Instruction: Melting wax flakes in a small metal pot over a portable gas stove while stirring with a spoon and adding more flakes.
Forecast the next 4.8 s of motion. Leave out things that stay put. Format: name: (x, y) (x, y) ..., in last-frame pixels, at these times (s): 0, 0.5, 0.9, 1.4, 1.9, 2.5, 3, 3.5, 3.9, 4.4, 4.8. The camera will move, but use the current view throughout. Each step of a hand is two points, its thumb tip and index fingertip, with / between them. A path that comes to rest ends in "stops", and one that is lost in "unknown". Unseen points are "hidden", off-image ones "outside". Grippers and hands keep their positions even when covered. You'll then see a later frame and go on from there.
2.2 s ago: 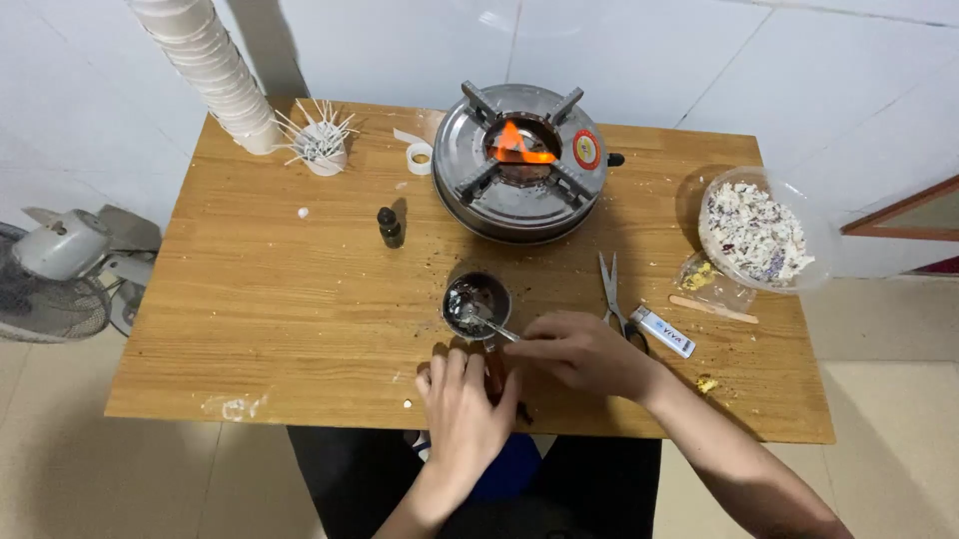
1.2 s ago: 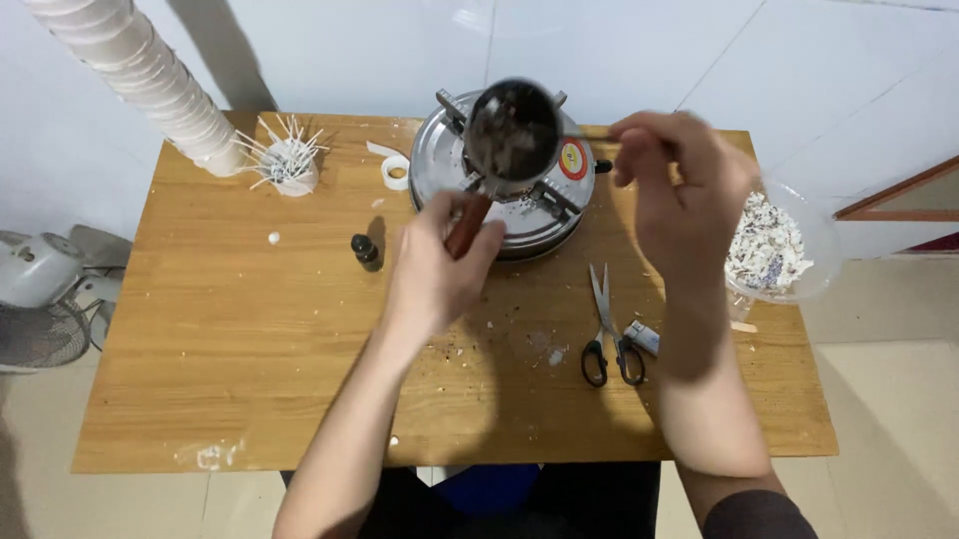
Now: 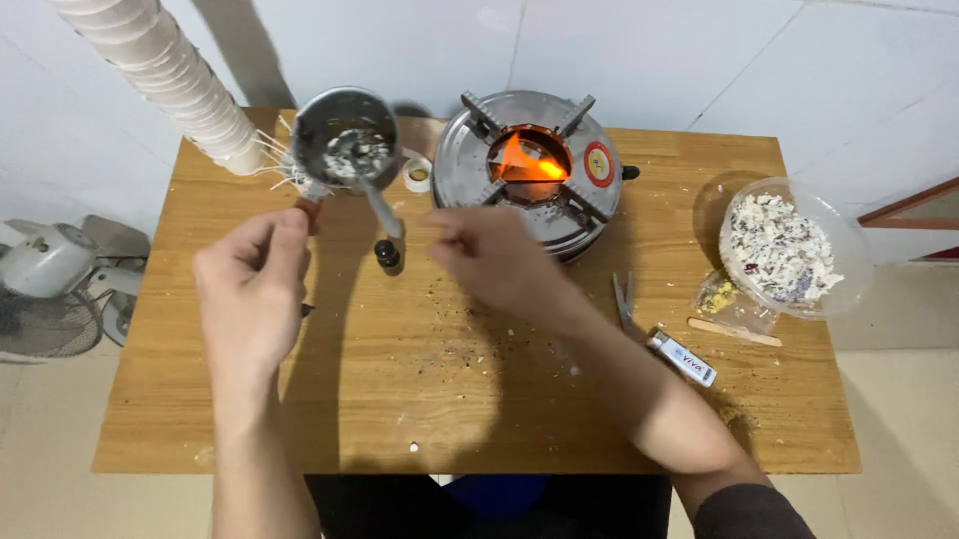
small metal pot with wooden handle: (346, 139) (318, 150) (398, 172) (458, 194) (463, 194) (364, 168) (287, 169) (289, 178) (314, 178) (491, 148) (529, 160)
metal spoon: (376, 201) (376, 201) (376, 201) (376, 201) (376, 201) (376, 201) (376, 201) (376, 201) (376, 201) (540, 116) (568, 124)
black dropper cap with glass pipette: (385, 249) (402, 215) (504, 122) (510, 121) (517, 121) (499, 126) (401, 212) (389, 223) (379, 244) stops
left hand: (286, 223)/(320, 232) (272, 221)/(299, 231) (351, 238)/(368, 245) (411, 252)/(424, 265) (414, 250)/(427, 265) (321, 236)/(334, 243) (248, 252)/(271, 256) (250, 260)/(272, 263) (283, 267)/(295, 261) (457, 226)/(460, 212) (492, 228)/(497, 215)
right hand: (435, 259)/(416, 235) (390, 238)/(383, 218) (505, 124)/(496, 109) (514, 112)/(510, 109) (519, 117)/(520, 108) (508, 123)/(496, 114) (402, 217)/(394, 206) (388, 228)/(377, 215) (397, 249)/(387, 194) (582, 121)/(565, 118) (586, 142)/(575, 152)

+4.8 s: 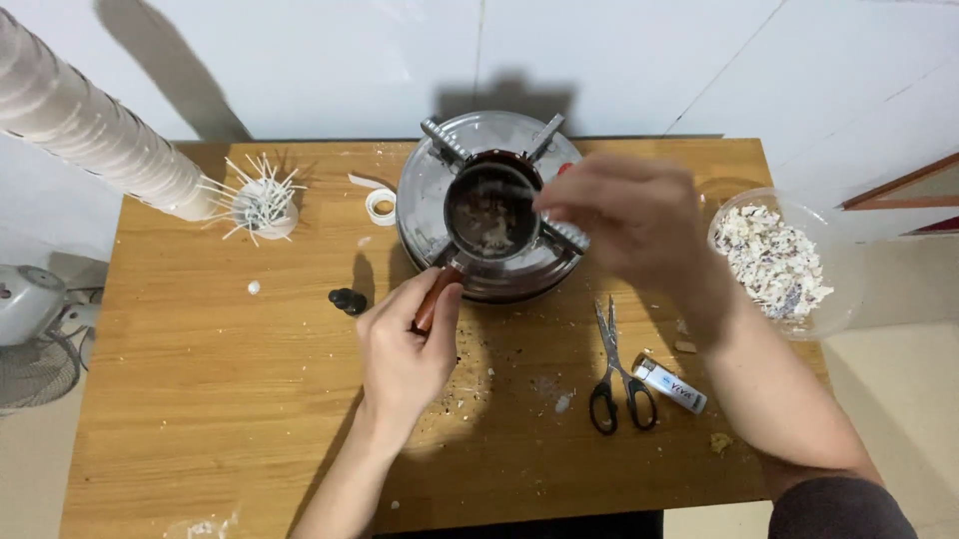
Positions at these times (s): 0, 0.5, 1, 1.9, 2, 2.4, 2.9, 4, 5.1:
small metal pot with wooden handle: (490, 211) (517, 215) (517, 210) (510, 187) (513, 188) (512, 194) (497, 182) (498, 189) (520, 164)
metal spoon: (521, 192) (565, 256) (583, 224) (569, 159) (568, 163) (567, 177) (569, 160) (545, 164) (601, 145)
left hand: (455, 287)/(460, 273) (483, 288)/(474, 270) (486, 285)/(471, 266) (464, 262)/(455, 255) (466, 262)/(460, 261) (468, 267)/(466, 269) (459, 257)/(455, 264) (462, 260)/(454, 264) (460, 233)/(442, 208)
right hand: (546, 203)/(535, 214) (561, 249)/(547, 260) (583, 194)/(568, 200) (574, 157)/(557, 166) (575, 163)/(558, 177) (586, 167)/(568, 186) (606, 158)/(582, 174) (563, 162)/(546, 174) (617, 131)/(603, 136)

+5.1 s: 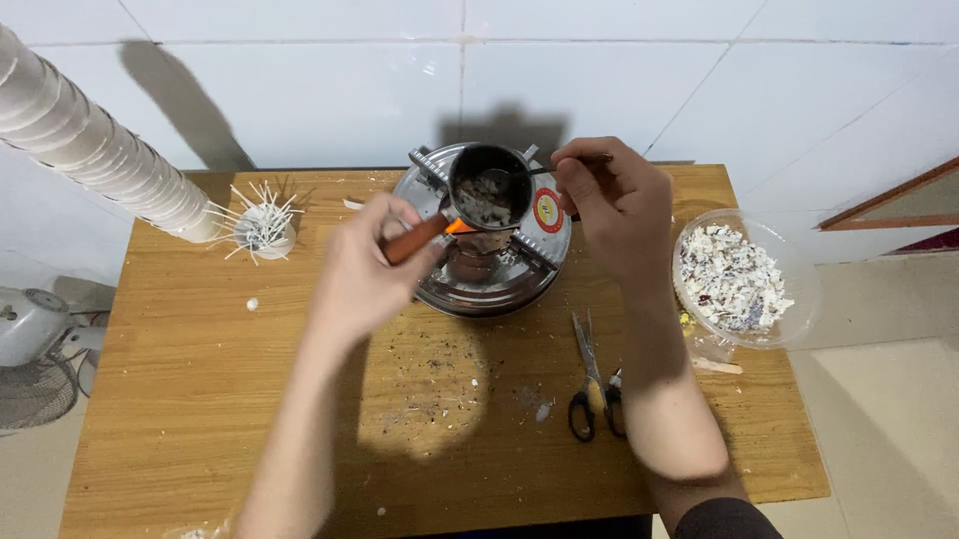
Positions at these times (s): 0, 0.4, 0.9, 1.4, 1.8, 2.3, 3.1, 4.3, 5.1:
small metal pot with wooden handle: (489, 189) (459, 175) (454, 168) (458, 189) (454, 186) (457, 205) (453, 170) (467, 200) (469, 199)
metal spoon: (533, 171) (531, 168) (529, 163) (533, 165) (537, 161) (530, 166) (529, 157) (502, 198) (487, 178)
left hand: (436, 250)/(420, 228) (375, 181)/(374, 149) (358, 116)/(350, 115) (355, 132)/(361, 150) (357, 133)/(365, 149) (374, 131)/(383, 151) (352, 126)/(359, 141) (399, 119)/(410, 128) (398, 120)/(406, 123)
right hand: (566, 159)/(556, 164) (569, 157)/(555, 159) (569, 154)/(556, 155) (571, 151)/(559, 156) (577, 148)/(562, 151) (562, 156)/(547, 153) (577, 150)/(557, 149) (523, 185)/(515, 193) (521, 183)/(504, 187)

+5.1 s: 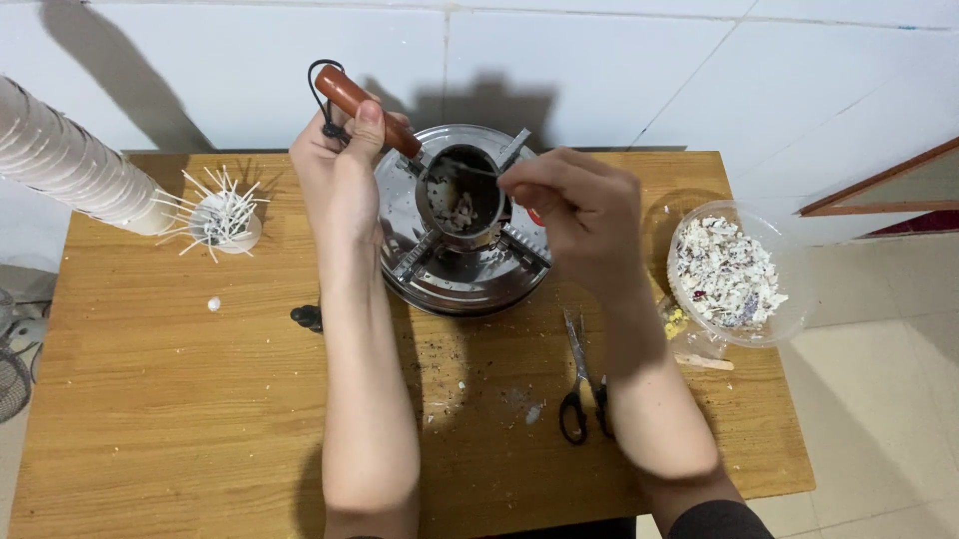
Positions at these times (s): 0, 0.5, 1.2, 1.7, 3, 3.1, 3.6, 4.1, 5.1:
metal spoon: (482, 172) (489, 201) (490, 180) (489, 183) (491, 204) (486, 215) (483, 193) (488, 186) (496, 184)
right hand: (521, 179)/(502, 184) (525, 187)/(516, 197) (523, 176)/(509, 184) (517, 183)/(506, 187) (523, 191)/(513, 205) (514, 200)/(501, 209) (509, 195)/(498, 195) (518, 186)/(507, 197) (530, 172)/(516, 191)

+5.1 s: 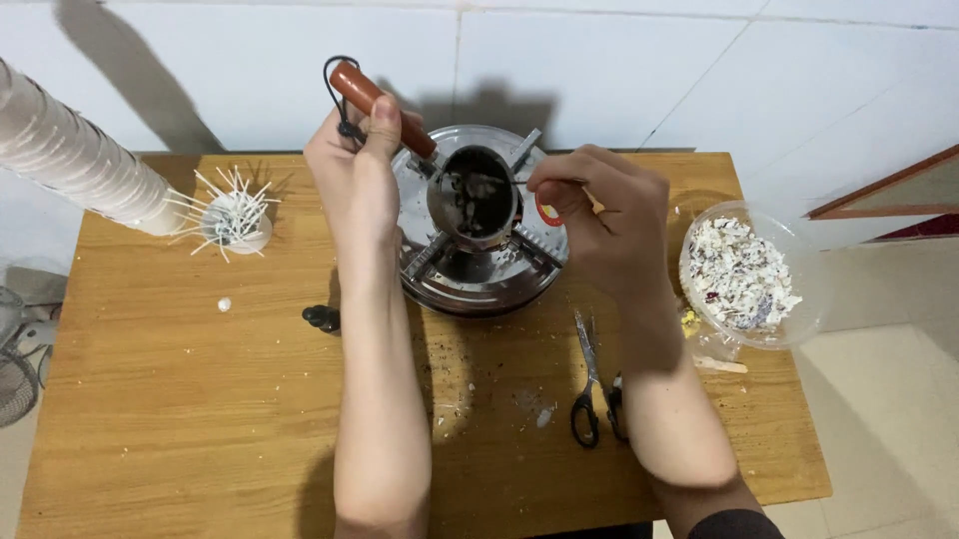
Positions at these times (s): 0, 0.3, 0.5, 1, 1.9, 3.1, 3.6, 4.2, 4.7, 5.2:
small metal pot with wooden handle: (472, 195) (473, 197) (473, 195) (468, 196) (464, 192) (461, 193) (457, 194) (453, 181) (457, 181) (457, 146)
metal spoon: (511, 183) (510, 183) (513, 171) (512, 172) (521, 161) (517, 170) (502, 186) (498, 183) (512, 176) (516, 168)
left hand: (392, 97)/(405, 98) (392, 103)/(405, 98) (393, 98)/(408, 105) (384, 97)/(396, 94) (379, 95)/(393, 99) (374, 97)/(389, 100) (372, 98)/(388, 103) (357, 91)/(372, 95) (354, 93)/(366, 88) (325, 92)/(344, 99)
right hand: (545, 170)/(531, 190) (539, 171)/(529, 187) (548, 162)/(534, 179) (547, 166)/(534, 179) (588, 133)/(571, 145) (574, 138)/(558, 152) (534, 173)/(523, 187) (535, 178)/(518, 191) (558, 179)/(539, 187) (562, 173)/(542, 182)

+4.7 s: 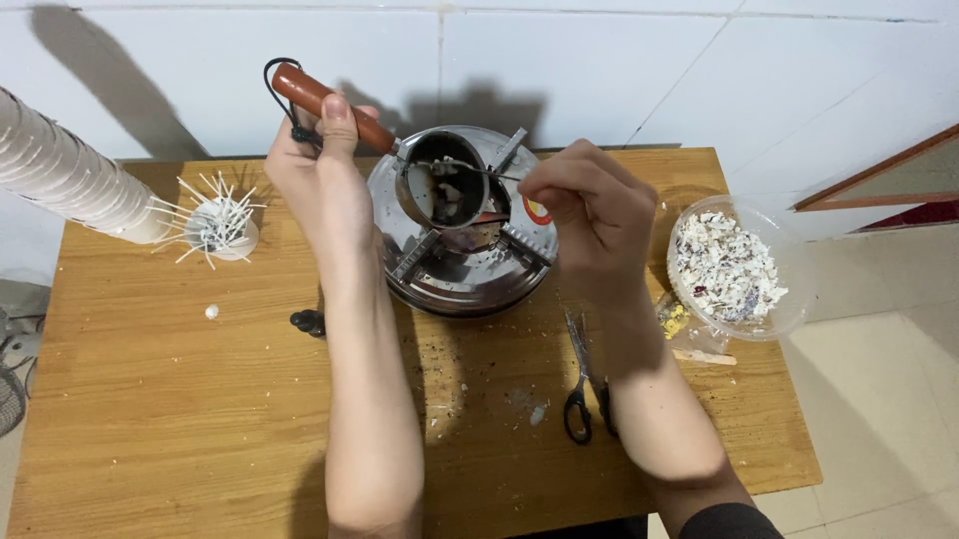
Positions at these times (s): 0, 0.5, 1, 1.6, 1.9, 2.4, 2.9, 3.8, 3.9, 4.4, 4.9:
small metal pot with wooden handle: (442, 181) (441, 147) (455, 125) (461, 140) (459, 155) (460, 155) (461, 150) (461, 152) (453, 152) (459, 149) (461, 149)
metal spoon: (496, 175) (499, 168) (502, 163) (515, 130) (504, 190) (504, 162) (514, 156) (500, 169) (507, 179) (494, 157) (496, 137)
left hand: (335, 95)/(348, 90) (305, 94)/(325, 101) (322, 90)/(327, 110) (331, 95)/(341, 104) (344, 95)/(349, 94) (354, 98)/(356, 93) (342, 94)/(348, 96) (346, 89)/(348, 97) (341, 90)/(342, 96) (333, 92)/(336, 98) (342, 90)/(344, 95)
right hand: (541, 177)/(523, 186) (545, 172)/(526, 181) (548, 173)/(528, 176) (573, 155)/(549, 159) (548, 184)/(524, 196) (538, 156)/(527, 172) (552, 152)/(539, 160) (545, 163)/(520, 168) (556, 162)/(529, 170) (544, 156)/(526, 154) (557, 139)/(535, 147)

